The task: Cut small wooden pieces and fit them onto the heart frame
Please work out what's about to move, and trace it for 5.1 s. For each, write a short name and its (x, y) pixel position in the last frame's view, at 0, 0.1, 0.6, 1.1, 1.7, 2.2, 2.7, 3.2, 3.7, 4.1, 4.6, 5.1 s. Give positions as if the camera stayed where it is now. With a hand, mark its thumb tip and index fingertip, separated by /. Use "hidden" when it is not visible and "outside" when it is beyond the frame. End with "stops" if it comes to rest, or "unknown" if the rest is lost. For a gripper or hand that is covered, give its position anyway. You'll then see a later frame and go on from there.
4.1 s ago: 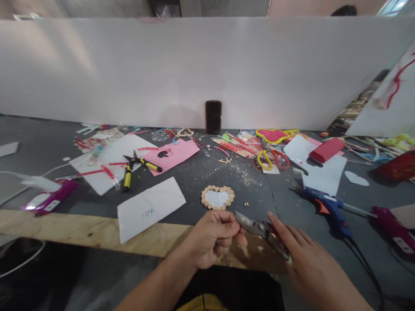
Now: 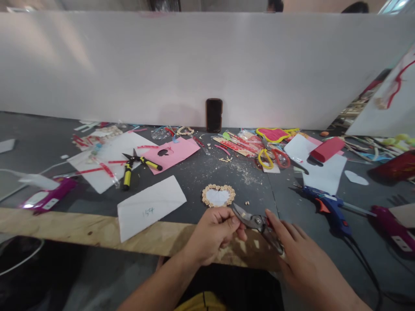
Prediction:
pruning shears with red and cream handles: (258, 223) (258, 223) (259, 220) (273, 210) (274, 195) (274, 195) (274, 195) (274, 195) (272, 195) (275, 195) (300, 194) (283, 192)
small thin wooden stick: (239, 219) (239, 219) (240, 211) (233, 203) (206, 176) (210, 180) (210, 179) (216, 188) (219, 191) (224, 196) (245, 228) (234, 219)
left hand: (245, 215)/(242, 228) (246, 216)/(243, 228) (246, 208)/(243, 220) (238, 202)/(237, 213) (209, 174)/(210, 182) (210, 177)/(210, 185) (210, 176)/(214, 183) (218, 186)/(221, 192) (220, 191)/(224, 196) (225, 195)/(227, 199) (248, 230)/(249, 233) (237, 221)/(238, 224)
right hand: (288, 251)/(267, 210) (287, 250)/(266, 211) (283, 245)/(264, 214) (279, 223)/(275, 200) (271, 172)/(269, 170) (240, 148)/(242, 147) (249, 160)/(248, 164) (251, 197)/(248, 201) (279, 210)/(281, 202) (279, 205)/(280, 206) (299, 213)/(296, 211) (286, 211)/(282, 204)

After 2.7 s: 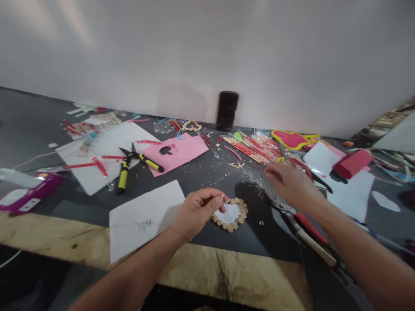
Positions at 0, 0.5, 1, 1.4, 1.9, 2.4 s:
pruning shears with red and cream handles: (293, 218) (293, 218) (292, 218) (295, 218) (342, 233) (313, 222)
small thin wooden stick: (224, 197) (231, 208) (234, 213) (240, 220) (266, 268) (253, 254)
left hand: (226, 196)/(227, 201) (234, 208)/(236, 213) (237, 216)/(239, 219) (243, 221)/(243, 223) (272, 275)/(269, 273) (259, 261)/(256, 259)
right hand: (270, 173)/(266, 177) (269, 220)/(263, 222) (302, 240)/(302, 227) (302, 233)/(301, 232) (344, 264)/(331, 252) (320, 252)/(310, 236)

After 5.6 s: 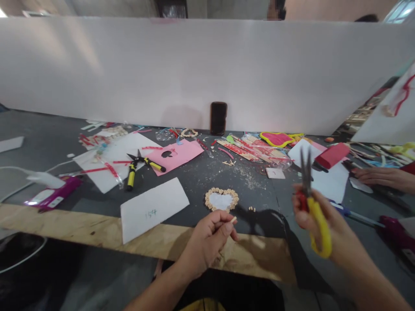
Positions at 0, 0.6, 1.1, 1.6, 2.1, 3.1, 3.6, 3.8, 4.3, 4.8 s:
scissors with yellow and red handles: (309, 200) (262, 241) (259, 243) (262, 245) (267, 246) (263, 237) (263, 240) (264, 236) (266, 236) (264, 241)
small thin wooden stick: (232, 221) (239, 220) (238, 222) (236, 226) (241, 236) (240, 223) (243, 233) (241, 228) (242, 227) (244, 235)
left hand: (236, 219)/(235, 224) (246, 219)/(243, 222) (244, 220)/(242, 227) (246, 228)/(239, 237) (256, 235)/(242, 247) (242, 221)/(247, 237) (242, 240)/(245, 249) (246, 231)/(247, 241) (246, 229)/(253, 243) (254, 242)/(250, 253)
right hand: (295, 205)/(293, 188) (252, 267)/(257, 223) (255, 257)/(251, 223) (249, 267)/(254, 226) (260, 253)/(269, 241) (267, 248)/(267, 239) (270, 252)/(261, 241) (275, 247)/(265, 238) (263, 249)/(268, 237) (273, 253)/(265, 244)

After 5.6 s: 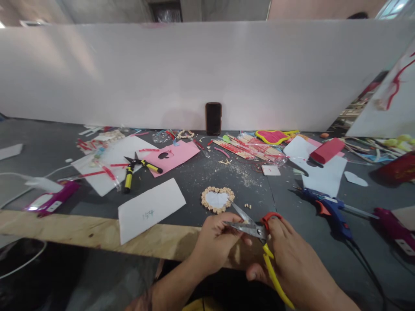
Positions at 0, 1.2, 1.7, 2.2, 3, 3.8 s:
scissors with yellow and red handles: (261, 233) hidden (273, 214) (280, 220) (295, 226) (258, 233)
small thin wooden stick: (239, 225) (242, 213) (250, 203) (248, 206) (244, 210) (231, 219)
left hand: (244, 229)/(250, 237) (248, 209)/(247, 222) (247, 205)/(250, 207) (251, 199)/(248, 201) (251, 208)/(253, 211) (239, 219)/(239, 225)

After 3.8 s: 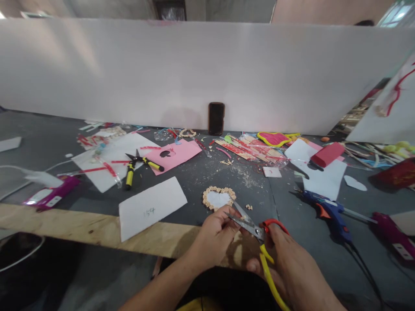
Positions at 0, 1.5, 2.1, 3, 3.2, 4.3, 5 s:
scissors with yellow and red handles: (259, 234) (263, 240) (266, 231) (263, 232) (263, 230) hidden (282, 205)
small thin wooden stick: (233, 219) (236, 229) (239, 221) (239, 220) (238, 220) (244, 221) (223, 167)
left hand: (241, 219)/(241, 226) (250, 238)/(248, 244) (244, 220)/(247, 232) (244, 219)/(247, 228) (244, 220)/(247, 234) (243, 219)/(247, 237) (229, 171)/(227, 175)
right hand: (253, 254)/(263, 240) (276, 253)/(263, 240) (262, 249)/(268, 235) (275, 243)/(264, 232) (259, 247)/(265, 233) unknown

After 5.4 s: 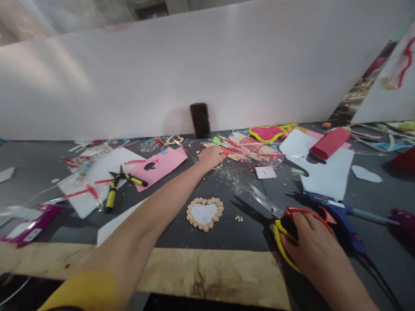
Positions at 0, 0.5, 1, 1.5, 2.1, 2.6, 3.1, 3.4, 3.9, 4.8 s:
scissors with yellow and red handles: (279, 216) (280, 215) (287, 215) (282, 223) (232, 258) (236, 269) (244, 262) (233, 267) stops
small thin wooden stick: hidden hidden hidden (211, 232) hidden hidden (191, 250) (195, 249) (201, 249) (202, 244)
left hand: (223, 156)/(221, 156) (235, 180)/(232, 183) (237, 213)/(239, 216) (228, 247)/(227, 236) (230, 270)/(234, 258) (237, 289)/(243, 287) (192, 249)/(200, 245) (195, 247)/(201, 254) (203, 247)/(207, 253) (206, 242)/(211, 253)
right hand: (282, 229)/(286, 215) (284, 225)/(288, 212) (285, 224)/(291, 217) (268, 241)/(287, 237) (239, 278)/(239, 251) (243, 286)/(236, 250) (238, 281)/(238, 245) (231, 287)/(230, 249) (233, 293)/(229, 251) (231, 284)/(230, 248)

